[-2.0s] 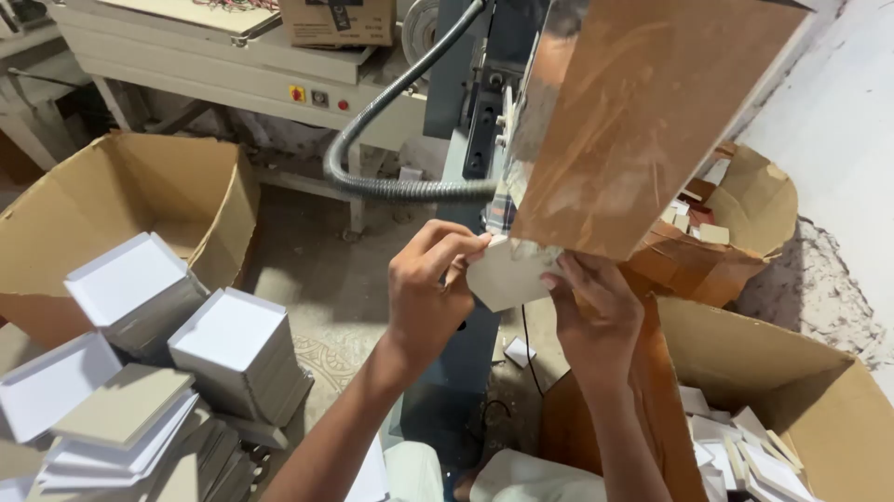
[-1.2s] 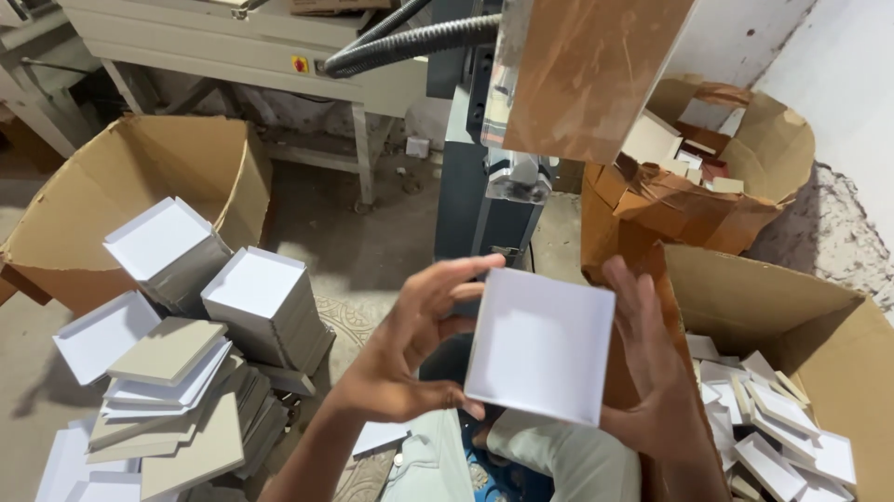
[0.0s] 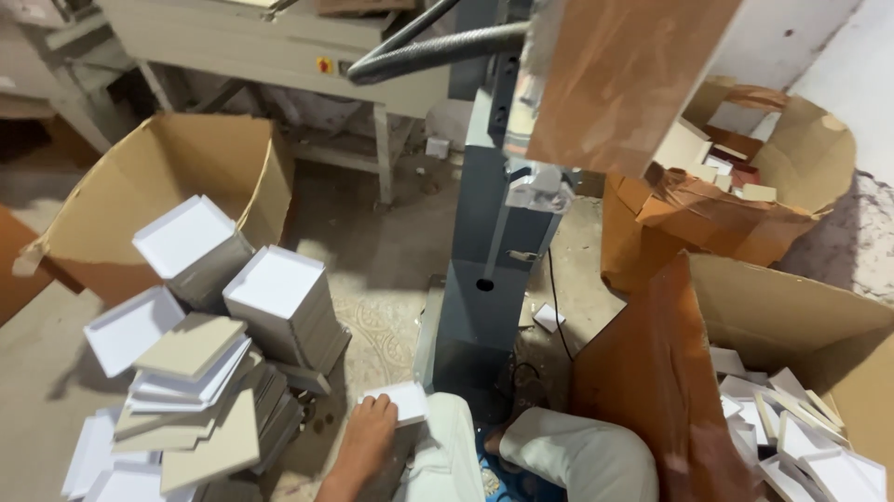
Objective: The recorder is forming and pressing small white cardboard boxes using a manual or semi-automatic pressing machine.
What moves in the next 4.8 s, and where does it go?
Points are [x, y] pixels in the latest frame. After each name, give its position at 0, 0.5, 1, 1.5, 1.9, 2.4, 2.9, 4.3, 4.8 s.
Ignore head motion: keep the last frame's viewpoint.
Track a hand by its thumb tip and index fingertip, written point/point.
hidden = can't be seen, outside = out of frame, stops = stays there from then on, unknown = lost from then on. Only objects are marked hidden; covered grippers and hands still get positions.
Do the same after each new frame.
small white cardboard box: [395, 403] [540, 221] [533, 207] [529, 209] [538, 200] [527, 203] [527, 204] [555, 352] [569, 360]
left hand: [394, 430]/[395, 419] [492, 211]/[495, 183] [493, 190]/[508, 167] [472, 208]/[495, 175] [525, 221]/[538, 203] [472, 196]/[497, 167] [483, 192]/[494, 169] [493, 436]/[491, 269] [508, 429]/[501, 261]
right hand: [662, 466]/[675, 422] [564, 234]/[585, 199] [566, 214]/[576, 191] [567, 218]/[575, 191] [565, 223]/[577, 191] [565, 211]/[577, 183] [561, 213]/[572, 183] [581, 453]/[653, 301] [588, 456]/[652, 310]

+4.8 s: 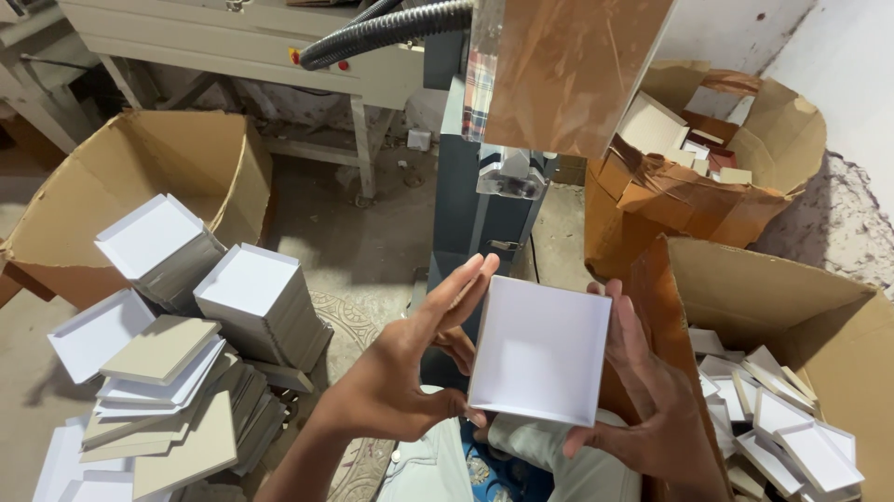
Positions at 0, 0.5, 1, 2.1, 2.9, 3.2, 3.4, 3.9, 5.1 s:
small white cardboard box: [159, 350] [159, 350] [169, 347] [508, 397] [523, 360] [512, 301] [507, 218] [489, 196] [491, 201]
left hand: [481, 421]/[469, 253] [387, 450]/[353, 368] [183, 361]/[112, 324] [516, 472]/[485, 417] [460, 379]/[450, 349] [444, 305]/[448, 288] [445, 219]/[453, 202] [435, 185]/[451, 156] [437, 185]/[448, 170]

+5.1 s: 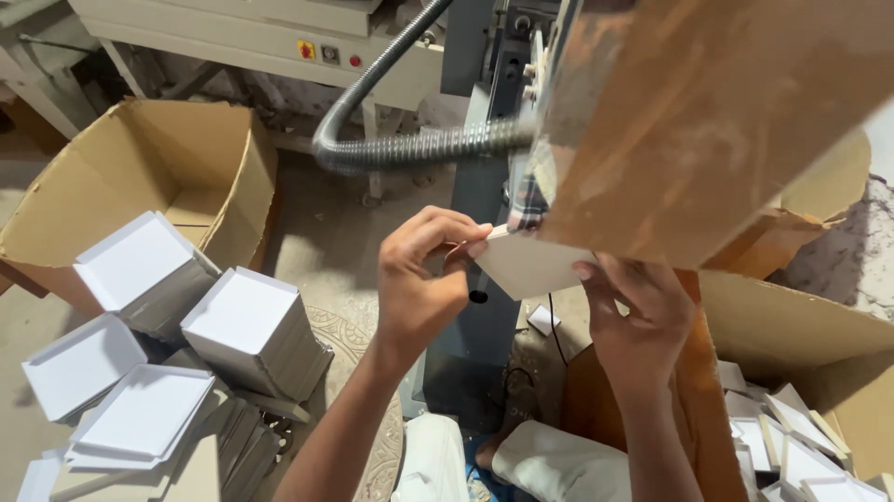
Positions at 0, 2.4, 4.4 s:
small white cardboard box: [534, 264] outside hidden
small white cardboard box: [143, 413] [159, 410] [342, 471]
left hand: [471, 247]/[487, 233] [181, 431]/[131, 403] outside/[366, 500]
right hand: [585, 269]/[599, 244] outside outside

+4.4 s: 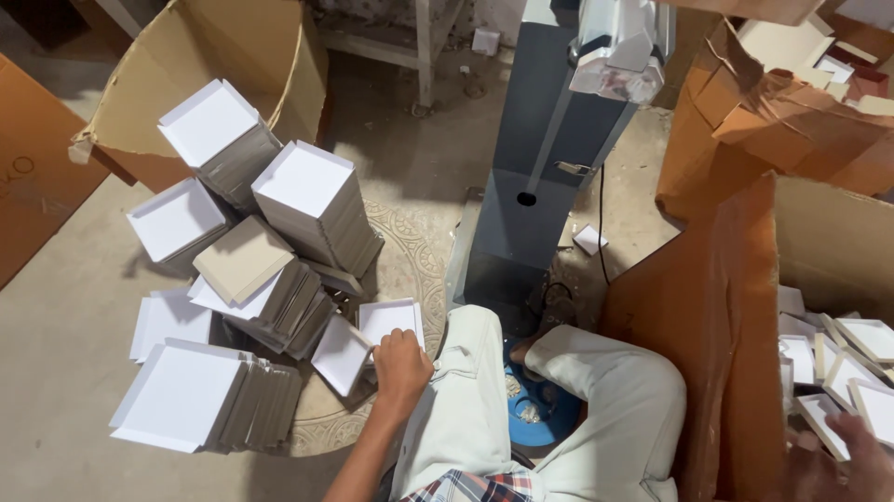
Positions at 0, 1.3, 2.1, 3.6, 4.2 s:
small white cardboard box: [391, 323] [584, 309] [604, 96] [590, 111] [603, 249]
left hand: [422, 351]/[412, 345] [545, 313]/[542, 277] [554, 55]/[560, 27] [542, 66]/[553, 49] [543, 327]/[526, 126]
right hand: [799, 422]/[828, 411] [619, 330]/[645, 300] [651, 90]/[667, 59] [640, 101]/[656, 68] [599, 330]/[620, 307]

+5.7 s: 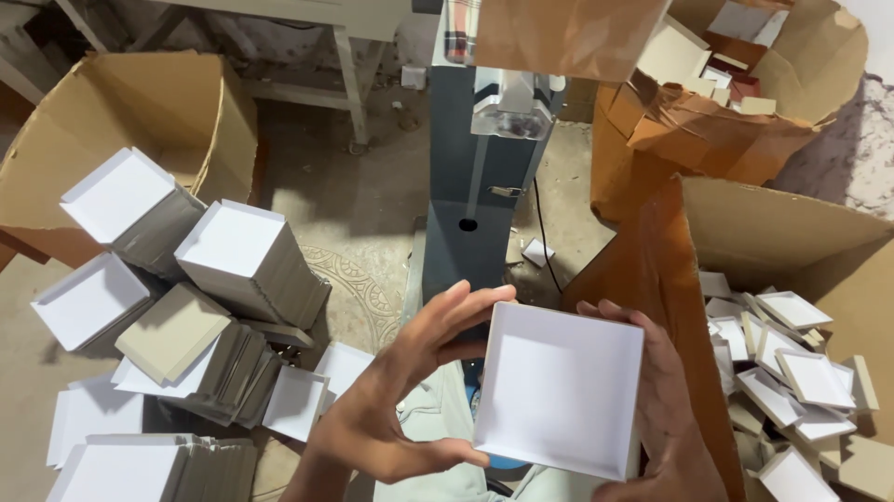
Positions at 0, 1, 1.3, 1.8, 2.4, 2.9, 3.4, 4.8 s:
small white cardboard box: [562, 389] [793, 363] stops
small white cardboard box: [344, 368] [340, 381] [434, 347] [495, 112] [486, 119] [483, 115] [492, 140] [497, 137]
left hand: [485, 466]/[456, 292] [378, 398]/[370, 397] [391, 356]/[387, 352] [447, 105]/[448, 72] [439, 107]/[451, 82] [433, 112]/[443, 80] [444, 147]/[437, 124] [446, 93]/[453, 66]
right hand: [589, 491]/[633, 309] [727, 412]/[793, 413] [604, 371]/[617, 334] [541, 135]/[553, 93] [541, 142]/[550, 104] [538, 133]/[536, 104] [540, 149]/[555, 117] [547, 130]/[548, 106]

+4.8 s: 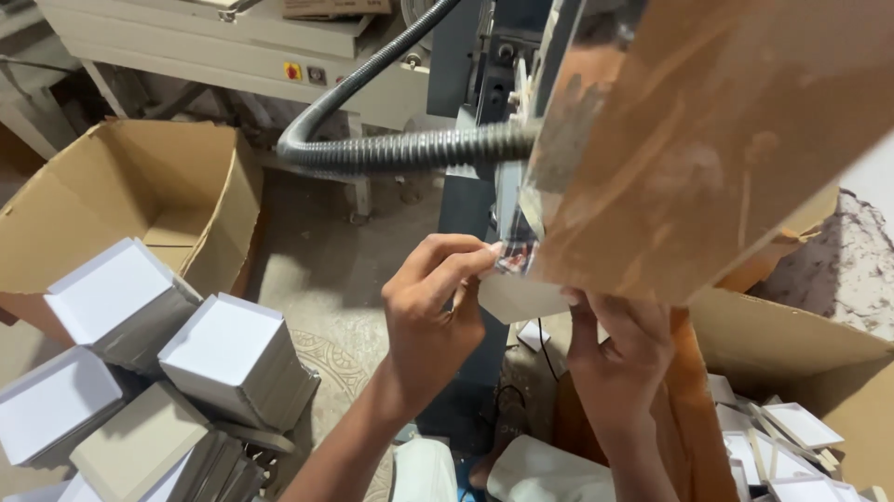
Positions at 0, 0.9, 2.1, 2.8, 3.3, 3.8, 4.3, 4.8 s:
small white cardboard box: [524, 294] [525, 292] [561, 469] outside stops
small white cardboard box: hidden hidden hidden [324, 496] [336, 497] outside outside [540, 435]
left hand: [479, 262]/[493, 246] [474, 266]/[493, 246] outside/[464, 444] outside outside/[320, 459] outside/[419, 475] outside/[463, 492] [484, 446]/[490, 422]
right hand: [578, 297]/[583, 279] [576, 294]/[588, 273] outside/[726, 462] outside outside outside outside/[590, 464] [566, 449]/[612, 397]

